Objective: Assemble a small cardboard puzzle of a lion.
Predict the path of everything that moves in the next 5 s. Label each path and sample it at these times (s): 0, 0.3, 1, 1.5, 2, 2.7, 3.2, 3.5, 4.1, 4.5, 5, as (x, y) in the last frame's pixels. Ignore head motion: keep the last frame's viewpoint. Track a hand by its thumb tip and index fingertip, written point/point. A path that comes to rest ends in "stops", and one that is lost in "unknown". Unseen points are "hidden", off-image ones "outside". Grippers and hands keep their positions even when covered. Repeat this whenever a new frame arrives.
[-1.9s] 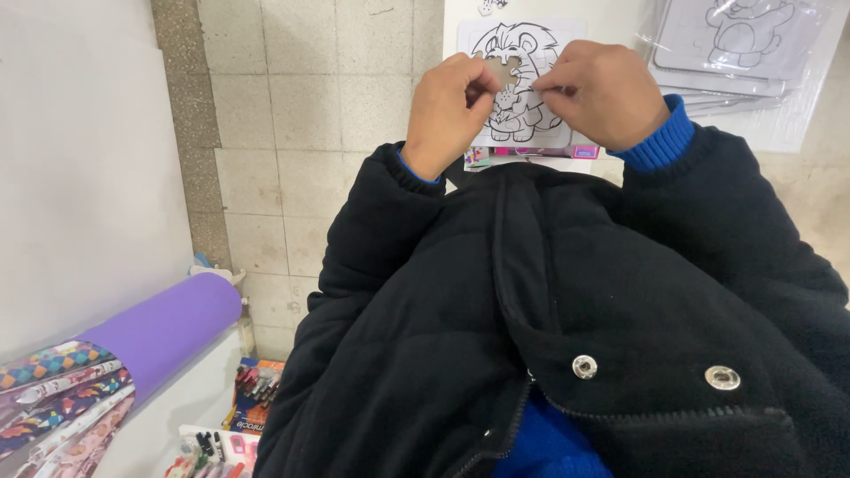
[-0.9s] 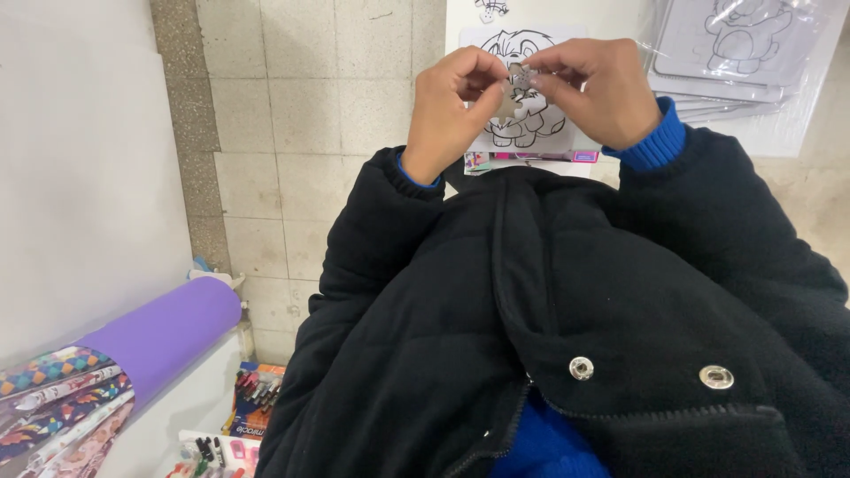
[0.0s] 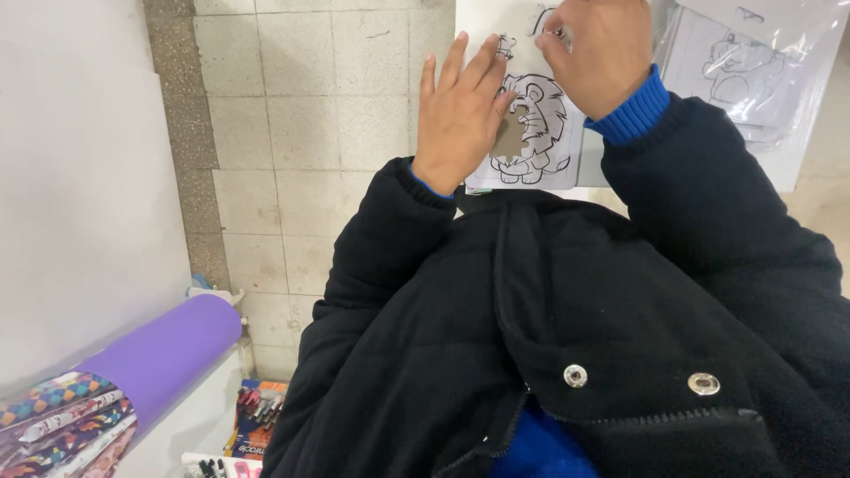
puzzle piece with curved mane lines: (545, 21) (544, 33) (513, 107) (505, 108) (506, 112) (497, 117) (506, 117) (508, 97) (503, 120) stops
left hand: (510, 94)/(501, 60) (509, 102)/(503, 65) (494, 115)/(500, 97) (488, 112)/(494, 98) (487, 113)/(492, 105) (482, 119)/(483, 106) (482, 121)/(483, 100) (496, 110)/(491, 85) (492, 117)/(489, 111) (499, 110)/(495, 108) (493, 110)/(480, 114)
right hand: (542, 46)/(554, 31) (531, 44)/(553, 24) (538, 108)/(530, 91) (528, 124)/(524, 108) (523, 122)/(522, 102) (506, 109)/(497, 99) (523, 105)/(512, 83) (517, 106)/(511, 87) (537, 92)/(531, 76) (533, 118)/(526, 97) (528, 126)/(522, 103)

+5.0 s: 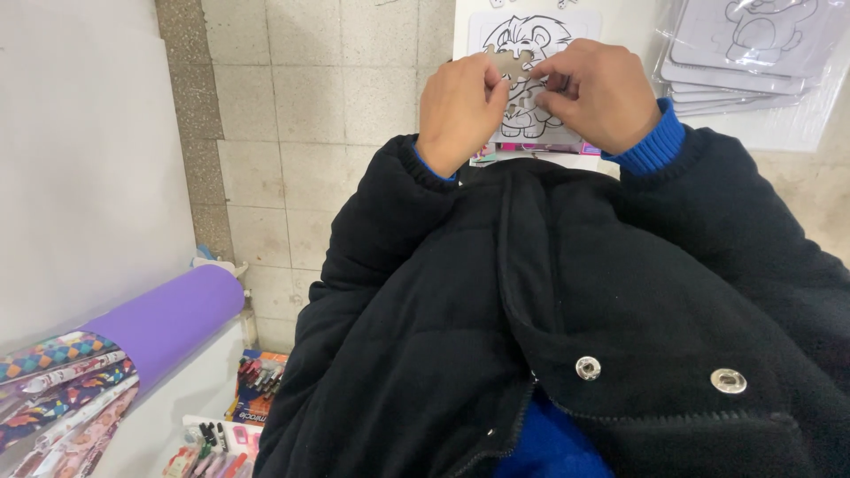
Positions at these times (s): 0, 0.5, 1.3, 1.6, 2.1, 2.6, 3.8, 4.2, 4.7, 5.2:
puzzle piece with lion muzzle: outside outside outside outside outside (527, 61) (526, 69) (523, 69) (524, 75) (525, 82)
left hand: (506, 82)/(491, 86) (501, 88)/(491, 93) (502, 126)/(511, 93) (502, 129)/(506, 108) (486, 127)/(502, 105) (515, 73)/(517, 44) (513, 64)/(508, 60) (498, 84)/(519, 61) (510, 102)/(515, 55) (507, 101)/(518, 80)
right hand: (541, 100)/(537, 75) (538, 101)/(531, 78) (545, 113)/(530, 88) (580, 46)/(582, 25) outside (541, 63)/(535, 54) (542, 90)/(537, 63) (544, 99)/(530, 71) (544, 114)/(529, 78) (598, 30)/outside

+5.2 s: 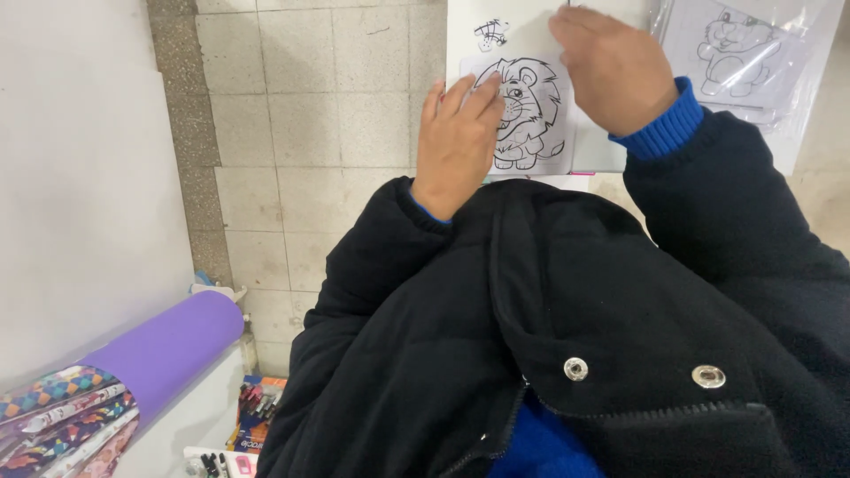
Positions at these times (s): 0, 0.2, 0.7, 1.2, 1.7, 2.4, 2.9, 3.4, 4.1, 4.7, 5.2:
puzzle piece with mane outline: (574, 15) (571, 16) (569, 23) (484, 105) (470, 106) (468, 114) (477, 120) (480, 125) hidden hidden hidden
puzzle piece with crossed lines: (490, 33) (490, 33) (490, 33) (490, 33) (490, 33) (490, 33) (490, 33) (487, 31) (466, 86) (467, 93) hidden
left hand: (491, 120)/(500, 100) (478, 103)/(486, 81) (452, 95)/(457, 71) (472, 106)/(476, 93) (462, 124)/(458, 107) (454, 140)/(467, 120) (467, 145)/(475, 114) (469, 147)/(477, 121) (472, 145)/(477, 126) (470, 142)/(473, 129) (489, 128)/(477, 84)
right hand: (571, 52)/(563, 22) (573, 30)/(585, 16) (559, 37)/(569, 23) (495, 96)/(487, 71) (481, 92)/(473, 80) (490, 111)/(480, 109) (493, 126)/(491, 114) (483, 38)/(499, 19) (473, 82)/(465, 67) (481, 87)/(474, 83) (496, 157)/(498, 84)

